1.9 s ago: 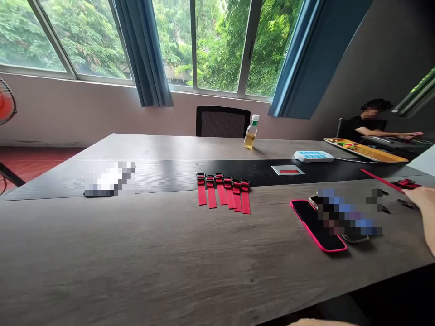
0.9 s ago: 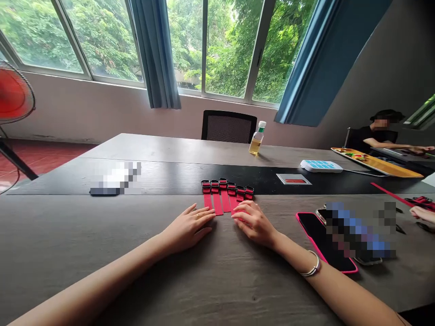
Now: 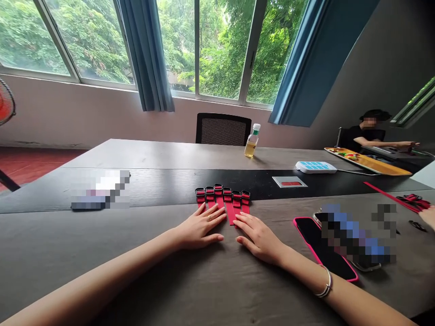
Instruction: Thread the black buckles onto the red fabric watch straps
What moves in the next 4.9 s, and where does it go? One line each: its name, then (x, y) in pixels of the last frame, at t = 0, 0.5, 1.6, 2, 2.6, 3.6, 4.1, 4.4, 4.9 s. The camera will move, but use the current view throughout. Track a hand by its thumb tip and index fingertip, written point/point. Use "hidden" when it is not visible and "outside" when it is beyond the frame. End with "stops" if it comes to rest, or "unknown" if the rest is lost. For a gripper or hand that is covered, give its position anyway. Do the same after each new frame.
red fabric watch strap: (201, 202) (200, 197) (200, 199) (200, 199) (194, 218) (206, 237) (219, 244) (197, 300) (211, 300)
red fabric watch strap: (211, 200) (209, 200) (208, 202) (208, 201) (210, 212) stops
red fabric watch strap: (220, 199) (218, 199) (218, 204) (218, 205) stops
red fabric watch strap: (237, 206) (232, 195) (233, 200) (233, 201) (234, 208) stops
black loop buckle: (200, 190) (199, 185) (198, 187) (197, 188) (196, 194) (224, 238) (227, 241) (230, 247) (219, 242)
black slider buckle: (200, 197) (200, 191) (200, 192) (199, 192) (195, 201) (215, 235) (222, 242) (223, 256) (219, 251)
left hand: (223, 240)/(227, 217) (219, 241)/(227, 218) (211, 234)/(223, 216) (209, 237)/(220, 220) (189, 229)/(197, 217) (212, 251)/(221, 230) (221, 254)/(222, 254) (222, 245)/(231, 268) (222, 246)/(223, 262)
right hand: (236, 239)/(230, 224) (232, 231)/(225, 218) (235, 226)/(228, 222) (233, 226)/(229, 222) (200, 276)/(191, 247) (221, 257)/(217, 236) (231, 246)/(227, 239) (232, 242)/(232, 252) (227, 255)/(223, 250)

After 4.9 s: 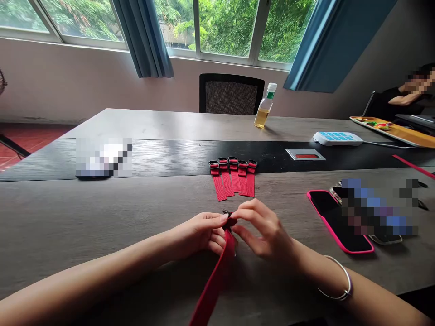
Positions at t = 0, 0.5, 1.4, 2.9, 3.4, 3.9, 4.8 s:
red fabric watch strap: (219, 272) (260, 268) (243, 265) (250, 263) (251, 264) (244, 240) (242, 234)
black loop buckle: (228, 213) (226, 217) (240, 219) (235, 227) (237, 230) (229, 217) (228, 207)
black slider buckle: (228, 224) hidden hidden (235, 254) (237, 256) (235, 237) hidden
left hand: (231, 217)/(231, 231) (240, 231)/(227, 233) (240, 230)/(231, 235) (241, 242)/(238, 244) (240, 244)/(235, 242) (235, 226)/(242, 229) (230, 207)/(233, 227)
right hand: (236, 225)/(232, 220) (236, 226)/(233, 231) (240, 228)/(246, 234) unknown

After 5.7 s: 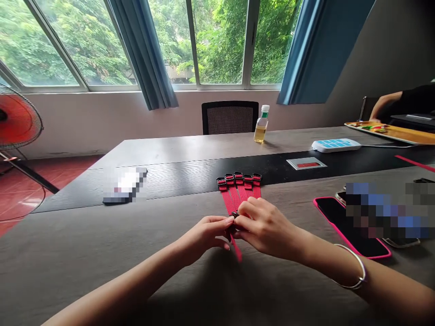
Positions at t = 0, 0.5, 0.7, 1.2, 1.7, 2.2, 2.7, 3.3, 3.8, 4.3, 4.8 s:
red fabric watch strap: (234, 243) (236, 221) (235, 227) (241, 227) (232, 229) (212, 209) (251, 241) (227, 215) (165, 282) (170, 265) (189, 231)
black loop buckle: (234, 216) (232, 213) (237, 214) (235, 224) (243, 230) (274, 191) stops
black slider buckle: hidden hidden hidden hidden (225, 228) (215, 204) (261, 244) (291, 213) (283, 198) stops
left hand: (235, 219)/(240, 232) (232, 216)/(235, 232) (237, 224)/(241, 238) (234, 238)/(234, 229) (229, 238)/(235, 226) (222, 210)/(225, 202) (254, 243)/(256, 224) (193, 212)/(196, 200) (208, 217)/(213, 215) (197, 242)/(204, 233) (206, 205)/(203, 204)
right hand: (236, 226)/(241, 227) (247, 221)/(250, 221) (240, 225)/(244, 227) (259, 248)/(254, 237) (244, 241)/(236, 229) (271, 193)/(271, 192) (247, 262)/(244, 237) (283, 216)/(280, 206) (273, 201)/(277, 192) (265, 211)/(266, 207) (251, 211)/(252, 209)

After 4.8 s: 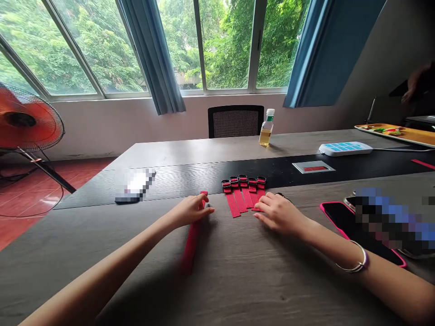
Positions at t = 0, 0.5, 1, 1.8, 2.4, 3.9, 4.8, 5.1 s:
red fabric watch strap: (194, 231) (200, 215) (201, 204) stops
red fabric watch strap: (231, 202) (230, 217) (251, 224) (239, 204) (250, 216) (241, 208) (244, 213) (241, 218)
black loop buckle: (226, 182) (226, 192) (229, 223) (242, 230) (239, 250) (245, 225) (251, 223) (253, 221)
black slider buckle: (228, 189) (228, 202) (230, 208) (236, 219) hidden hidden hidden hidden
left hand: (211, 206)/(208, 205) (202, 206)/(208, 204) (242, 222)/(239, 217) (242, 218)/(245, 221) (251, 240)/(239, 239) (246, 228)/(240, 225) (242, 222)/(237, 220) (247, 228)/(242, 226)
right hand: (255, 213)/(256, 211) (239, 255)/(232, 238) (264, 245)/(259, 240) (245, 220)/(249, 222) (243, 245)/(245, 253) (247, 218)/(251, 225) (255, 208)/(261, 219) (247, 217)/(250, 224)

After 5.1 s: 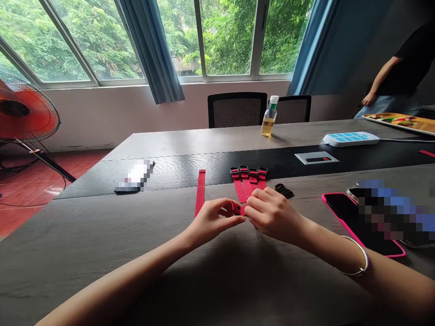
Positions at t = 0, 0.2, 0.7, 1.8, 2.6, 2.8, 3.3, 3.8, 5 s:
red fabric watch strap: (241, 209) (247, 208) (239, 200) (246, 261) (324, 237) (230, 232) (210, 214) (209, 198) (209, 198)
red fabric watch strap: (239, 187) (239, 187) (239, 187) (239, 187) (239, 187) (239, 187) (239, 187) (239, 187) (239, 220)
black loop buckle: (254, 212) (255, 211) (251, 214) hidden (295, 204) stops
black slider buckle: hidden (226, 201) (229, 194) hidden (215, 212) (193, 199) (196, 192) (225, 197) hidden
left hand: (248, 219)/(243, 217) (241, 211)/(237, 209) (236, 204)/(236, 193) (259, 226)/(261, 241) (219, 198)/(230, 211) (197, 188)/(208, 196) (195, 183)/(204, 187) (228, 192)/(228, 192) (243, 200)/(234, 198)
right hand: (248, 208)/(251, 215) (268, 198)/(271, 210) (248, 230)/(246, 220) (262, 221)/(260, 225) (300, 161)/(296, 162) (224, 171)/(221, 172) (214, 235)/(212, 218) (225, 213)/(222, 193) (265, 206)/(261, 207)

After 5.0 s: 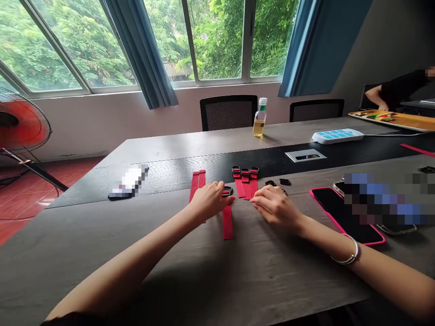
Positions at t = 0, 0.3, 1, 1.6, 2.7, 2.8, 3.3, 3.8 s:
red fabric watch strap: (227, 217) (241, 222) (230, 259) (222, 259) (253, 251) (259, 250) (249, 245) (247, 241)
left hand: (233, 199)/(225, 197) (236, 194)/(232, 199) (231, 214)/(232, 221) (232, 213)/(234, 219) (238, 221)/(236, 225) (240, 226)/(234, 228) (238, 229)/(236, 230) (238, 228)/(240, 227)
right hand: (254, 204)/(250, 204) (249, 209)/(244, 209) (237, 219)/(229, 219) (234, 216)/(231, 218) (236, 222)/(236, 222) (235, 222)/(238, 225) (239, 219)/(240, 222) (240, 214)/(244, 221)

